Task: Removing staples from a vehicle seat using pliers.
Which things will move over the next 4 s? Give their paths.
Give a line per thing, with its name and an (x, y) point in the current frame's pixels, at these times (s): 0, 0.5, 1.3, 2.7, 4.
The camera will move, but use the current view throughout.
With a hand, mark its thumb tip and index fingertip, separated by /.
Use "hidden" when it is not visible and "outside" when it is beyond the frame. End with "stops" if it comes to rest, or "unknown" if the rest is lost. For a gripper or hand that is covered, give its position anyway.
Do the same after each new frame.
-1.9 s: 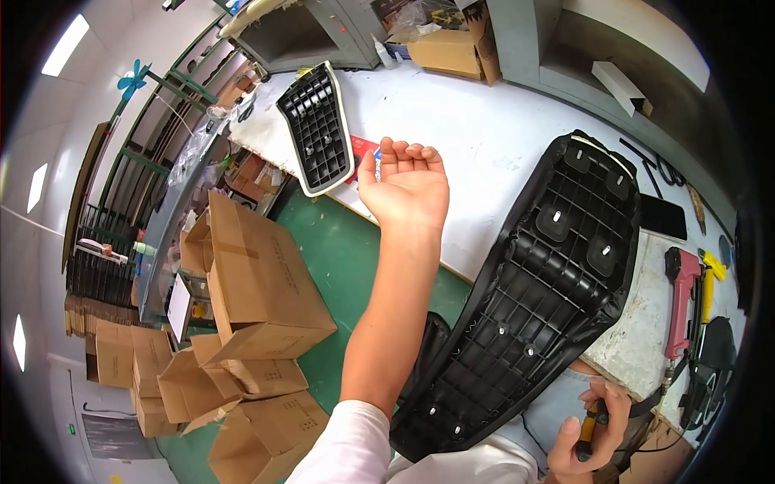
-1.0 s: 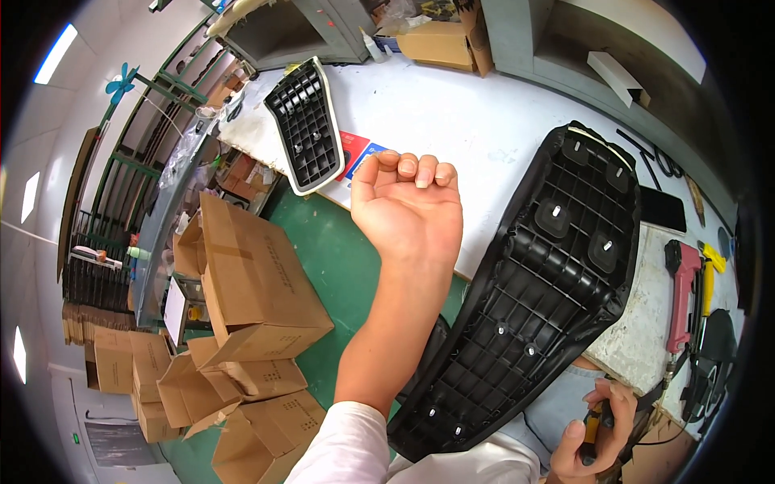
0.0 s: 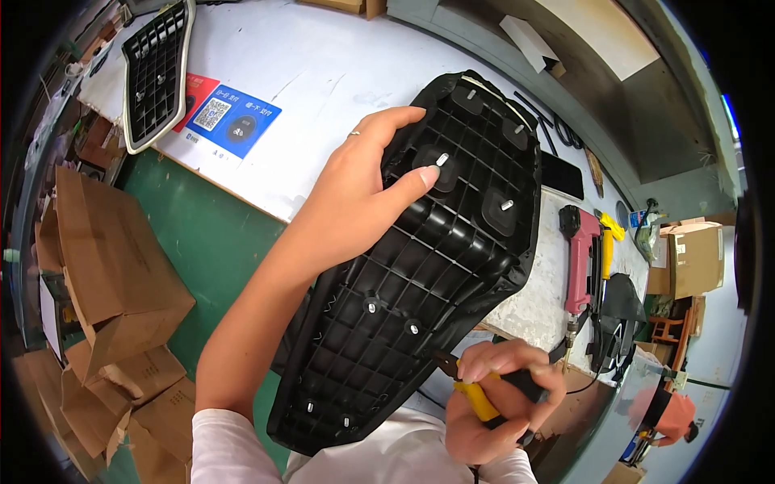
large black vehicle seat: (414, 257) (411, 255) (408, 256) (420, 254) (448, 263)
yellow-handled needle-nose pliers: (472, 384) (468, 382) (502, 362) (513, 371) (486, 369)
left hand: (427, 171)/(414, 115) (430, 172)/(417, 118) (426, 172)/(412, 119) (423, 172)/(408, 120) (427, 175)/(421, 101)
right hand: (518, 429)/(536, 366) (509, 442)/(519, 378) (583, 317)/(567, 316) (603, 357)/(582, 350) (555, 393)/(554, 352)

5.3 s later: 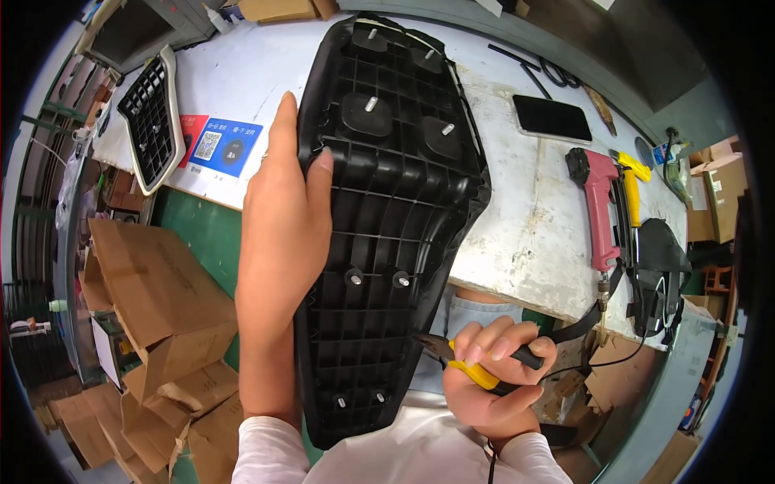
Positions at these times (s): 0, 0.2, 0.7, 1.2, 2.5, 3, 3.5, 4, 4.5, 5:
large black vehicle seat: (385, 224) (379, 223) (374, 223) (380, 222) (368, 218) (347, 203) (353, 206) (343, 203) (357, 204) (351, 205)
yellow-handled needle-nose pliers: (465, 359) (462, 345) (473, 372) (454, 351) (497, 364) (504, 355) (464, 362) (491, 339) (466, 371) (504, 357)
left hand: (320, 156)/(288, 107) (319, 157)/(287, 109) (308, 157)/(278, 115) (318, 157)/(289, 114) (301, 149)/(280, 115) (286, 127)/(246, 84) (292, 133)/(258, 80) (283, 140)/(245, 95) (292, 131)/(268, 81) (289, 135)/(267, 91)
right hand: (544, 400)/(537, 349) (563, 334)/(541, 314) (559, 416)/(549, 359) (545, 321)/(517, 321) (587, 345)/(568, 335) (602, 375)/(591, 320) (555, 369)/(522, 355) (561, 407)/(568, 350) (535, 405)/(518, 359) (584, 389)/(568, 364)

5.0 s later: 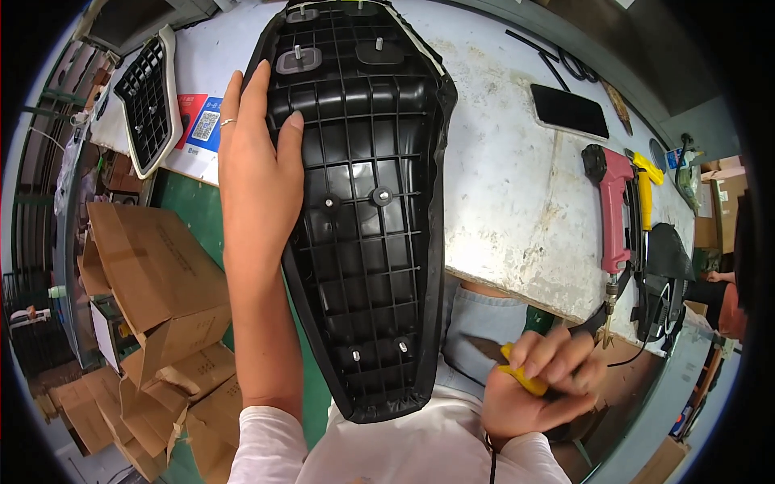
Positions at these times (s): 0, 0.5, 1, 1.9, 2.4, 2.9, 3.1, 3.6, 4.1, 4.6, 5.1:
large black vehicle seat: (355, 191) (355, 193) (359, 200) (428, 159) (417, 155) (404, 155) (403, 156) (401, 157) (414, 151) (434, 156) (431, 156)
yellow-handled needle-nose pliers: (511, 359) (495, 394) (466, 401) (558, 321) (422, 408) (530, 387) (530, 382) (569, 344) (592, 348) (633, 343) (454, 399)
left hand: (289, 115)/(265, 67) (286, 115)/(263, 69) (289, 112)/(266, 67) (443, 185)/(472, 124) (438, 186)/(463, 128) (438, 190)/(459, 130) unknown
right hand: (590, 397)/(576, 370) (580, 433)/(579, 382) (536, 424)/(512, 394) (628, 319)/(620, 311) (451, 472)/(448, 446) outside/(542, 477) outside/(561, 467) (636, 343)/(624, 341) (648, 345)/(639, 344) (659, 352)/(652, 353) (485, 466)/(479, 439)

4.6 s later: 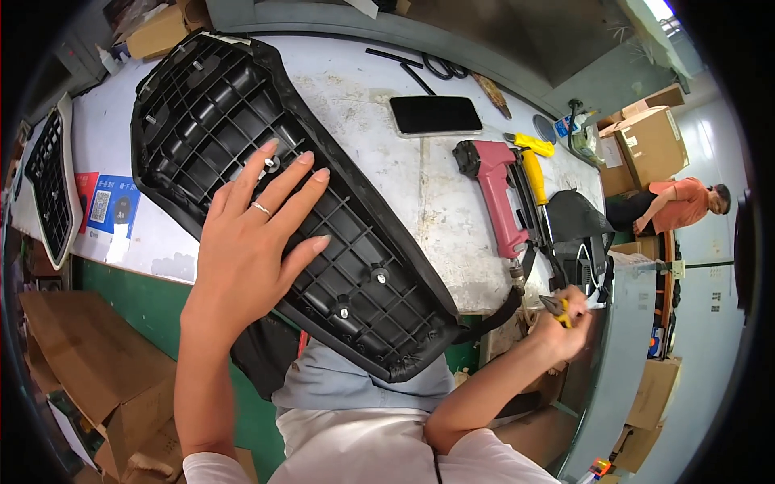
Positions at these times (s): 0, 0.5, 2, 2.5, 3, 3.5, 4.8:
yellow-handled needle-nose pliers: (562, 311) (369, 424) (503, 342) (361, 422) (488, 358) (495, 343) (531, 353)
left hand: (316, 238)/(319, 178) (326, 234)/(324, 175) (327, 235)/(327, 174) (333, 237)/(328, 174) (331, 241)/(326, 176) (324, 244)/(322, 176) (333, 244)/(331, 177)
right hand: (595, 310)/(587, 314) (426, 477)/(411, 454) (586, 349)/(564, 356) (455, 481)/(436, 465) (571, 403)/(574, 351) (579, 333)/(560, 330) (615, 338)/(598, 334)

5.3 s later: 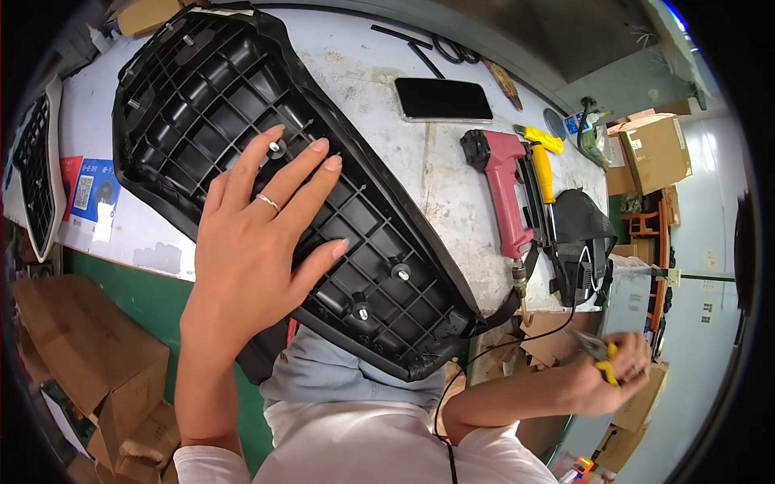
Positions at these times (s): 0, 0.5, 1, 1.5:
yellow-handled needle-nose pliers: (604, 358) (438, 420) (492, 377) (499, 378)
right hand: (648, 371)/(634, 374) (503, 477)/(524, 441) (563, 447)/(586, 386) (589, 428)/(579, 405)

